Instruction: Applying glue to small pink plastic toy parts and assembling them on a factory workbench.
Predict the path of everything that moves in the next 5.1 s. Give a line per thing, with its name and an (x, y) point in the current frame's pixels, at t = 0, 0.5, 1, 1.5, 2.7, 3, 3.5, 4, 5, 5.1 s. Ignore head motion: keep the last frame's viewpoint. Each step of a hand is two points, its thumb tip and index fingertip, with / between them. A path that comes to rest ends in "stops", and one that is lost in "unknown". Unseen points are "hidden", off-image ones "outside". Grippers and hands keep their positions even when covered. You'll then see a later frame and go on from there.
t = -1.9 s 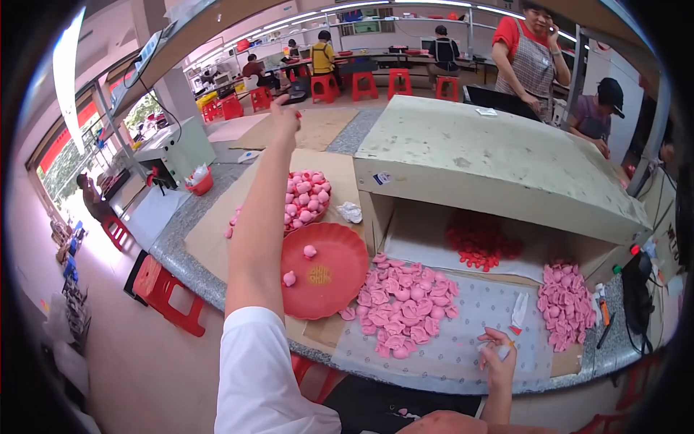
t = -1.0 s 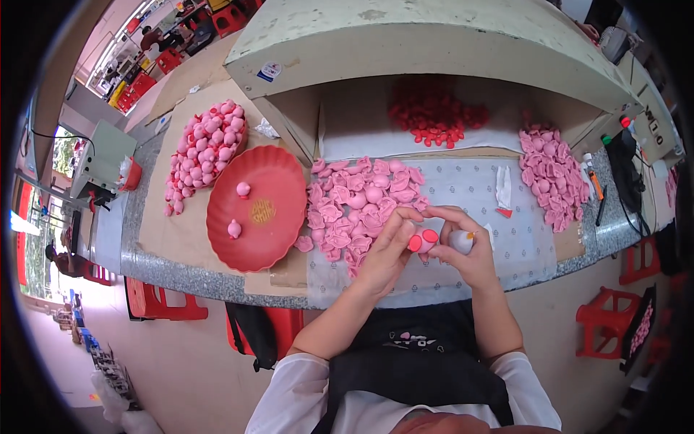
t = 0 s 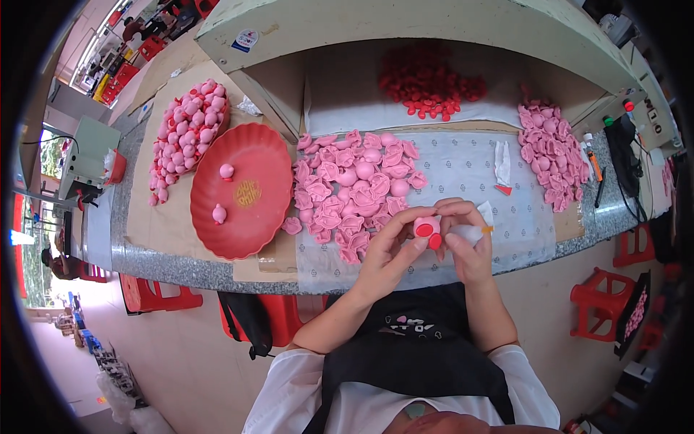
small glue bottle with orange nozzle: (467, 233) (463, 224) (487, 267) (470, 266) (447, 255) (461, 245) (470, 212) (467, 220) (442, 209) (442, 202)
round pink toy with red feet: (427, 230) (428, 237) (449, 285) (423, 282) (418, 270) (427, 263) (432, 227) (432, 236) (395, 218) (396, 210)
left hand: (422, 242)/(425, 210) (422, 244)/(427, 220) (436, 296)/(450, 264) (422, 303)/(440, 262) (410, 271)/(420, 254) (418, 263)/(428, 243) (426, 229)/(434, 210) (426, 239)/(435, 222) (388, 215)/(401, 201) (386, 206)/(400, 197)
right hand: (443, 238)/(441, 212) (440, 237)/(431, 225) (459, 290)/(457, 264) (440, 292)/(445, 262) (425, 272)/(414, 262) (435, 264)/(424, 247) (445, 231)/(431, 215) (441, 240)/(431, 227) (410, 224)/(401, 205) (411, 216)/(402, 199)

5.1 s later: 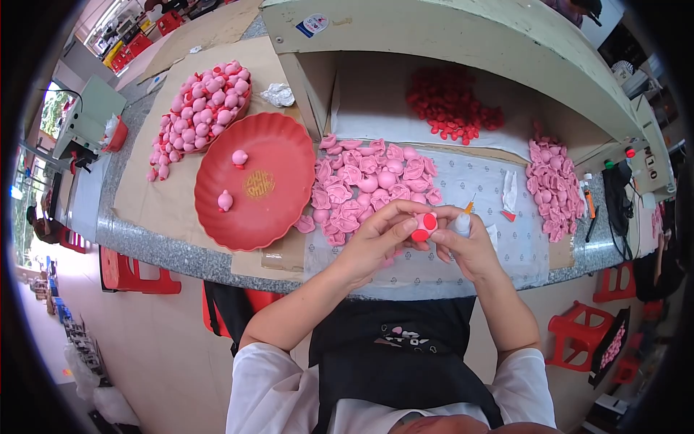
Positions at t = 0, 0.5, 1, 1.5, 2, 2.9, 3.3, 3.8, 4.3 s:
small glue bottle with orange nozzle: (463, 224) (455, 240) (484, 218) (479, 146) (497, 178) (481, 265) (477, 262) (476, 274) (475, 272)
round pink toy with red feet: (424, 226) (351, 217) (229, 182) stops
pink plastic half shell: hidden hidden hidden hidden (410, 213) (439, 248) (442, 245) (446, 256) (448, 259)
red plastic feet piece: hidden hidden hidden hidden (480, 168) (458, 254) (456, 247) (458, 257) (457, 262)
left hand: (413, 220)/(425, 213) (354, 227)/(358, 207) (301, 163)/(303, 148) (349, 160)/(348, 154) (410, 225)/(405, 212) (439, 255)/(441, 239) (440, 256)/(443, 239) (443, 262)/(447, 248) (451, 261)/(449, 252)
right hand: (433, 233)/(424, 215) (425, 250)/(422, 230) (460, 225)/(458, 213) (472, 146)/(475, 136) (477, 179)/(483, 169) (456, 260)/(461, 248) (450, 256)/(459, 242) (452, 264)/(457, 246) (449, 271)/(452, 258)

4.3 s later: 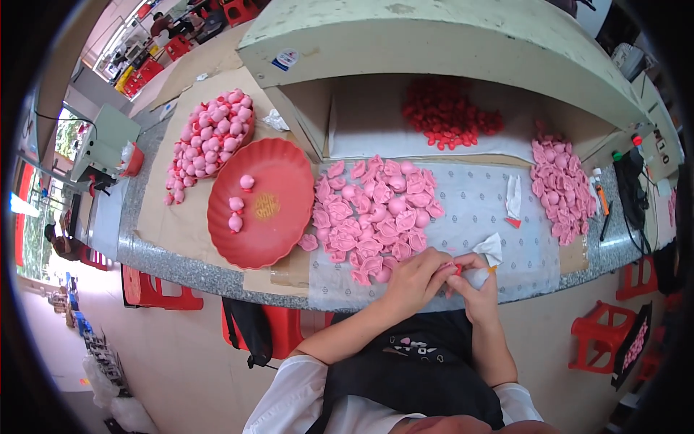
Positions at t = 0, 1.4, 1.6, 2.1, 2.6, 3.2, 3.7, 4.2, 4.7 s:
small glue bottle with orange nozzle: (476, 278) (496, 269) (517, 274) (497, 314) (489, 310) (488, 315) (487, 315) (486, 314) (492, 312)
pink plastic half shell: (447, 266) (435, 255) (439, 260) (452, 276) (451, 276) (453, 280) stops
red plastic feet piece: (457, 269) (437, 270) (435, 272) (445, 290) stops
left hand: (450, 268)/(447, 260) (418, 264)/(435, 240) (419, 261)/(445, 244) (435, 278)/(456, 262) (432, 278)/(455, 264) (434, 280)/(458, 266) stops
right hand: (449, 278)/(452, 265) (488, 279)/(496, 249) (508, 280)/(520, 254) (474, 330)/(515, 305) (460, 329)/(504, 303) (458, 336)/(506, 308) (459, 334)/(505, 311) (452, 332)/(500, 310) (459, 327)/(505, 309)

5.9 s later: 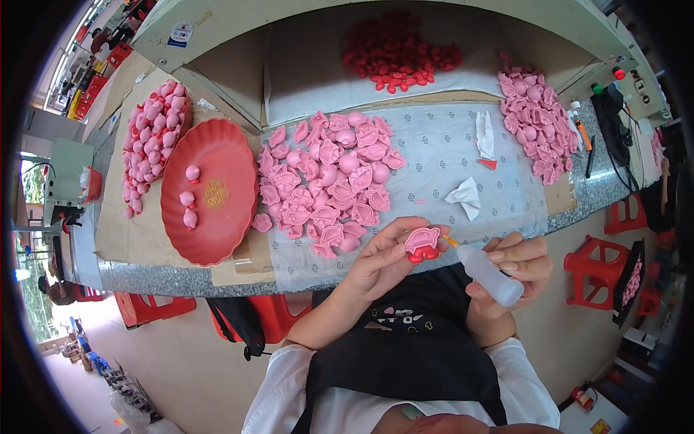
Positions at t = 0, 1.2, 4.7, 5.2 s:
small glue bottle with orange nozzle: (488, 275) (479, 286) (466, 287) (467, 287)
right hand: (454, 290)/(507, 267) (441, 303)/(494, 282) (430, 308)/(485, 282) (436, 309)/(489, 279)

